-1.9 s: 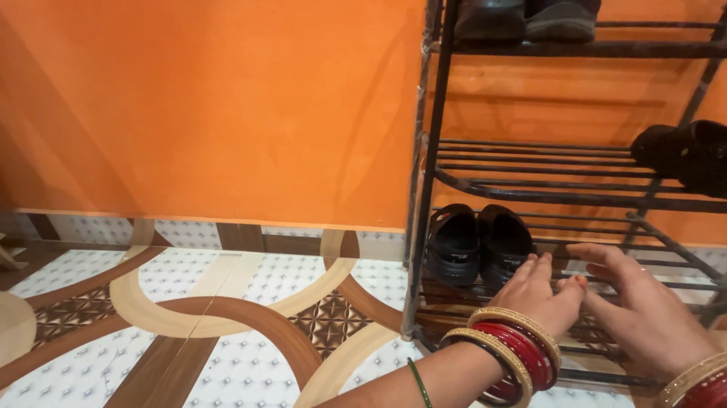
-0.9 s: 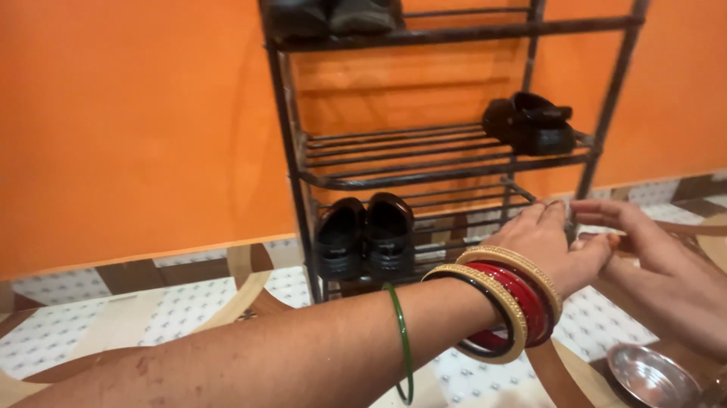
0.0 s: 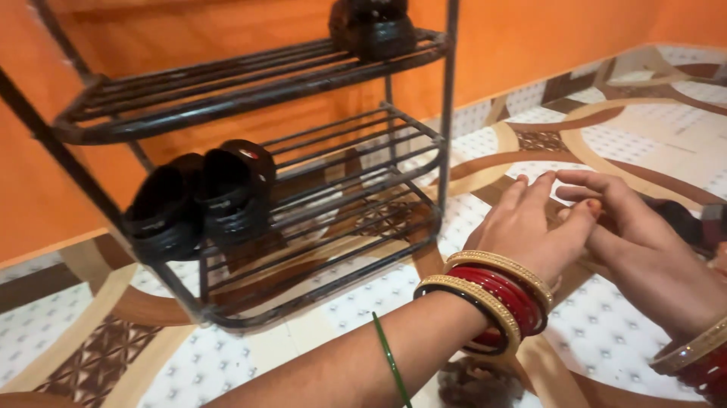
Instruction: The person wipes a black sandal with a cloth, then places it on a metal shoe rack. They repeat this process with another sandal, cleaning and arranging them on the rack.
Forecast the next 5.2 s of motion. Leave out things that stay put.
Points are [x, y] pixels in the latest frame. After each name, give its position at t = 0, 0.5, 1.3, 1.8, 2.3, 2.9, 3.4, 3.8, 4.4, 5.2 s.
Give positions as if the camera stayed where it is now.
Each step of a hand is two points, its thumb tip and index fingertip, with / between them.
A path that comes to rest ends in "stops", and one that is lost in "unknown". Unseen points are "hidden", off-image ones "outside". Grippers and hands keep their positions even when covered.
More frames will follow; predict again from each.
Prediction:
left hand: [594, 209]/[545, 171] [689, 258]/[623, 211] outside/[713, 267] outside outside outside outside outside outside outside
right hand: [576, 214]/[560, 183] [671, 267]/[652, 234] outside outside outside outside outside outside outside outside

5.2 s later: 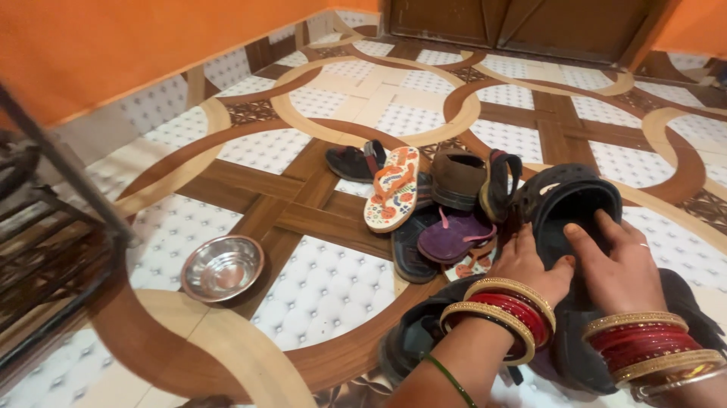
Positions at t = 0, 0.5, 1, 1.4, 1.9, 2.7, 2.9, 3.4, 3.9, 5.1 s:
black clog sandal: [567, 221] [453, 225] [267, 262] [138, 314] outside outside outside outside outside outside
left hand: [570, 263]/[520, 224] [447, 293]/[399, 233] [251, 331]/[217, 264] [117, 381]/[98, 313] outside outside outside outside outside outside
right hand: [572, 230]/[606, 217] [455, 243]/[489, 207] [277, 281]/[326, 217] [157, 343]/[180, 269] [65, 376]/[77, 292] outside outside outside/[125, 396] outside outside/[152, 387]

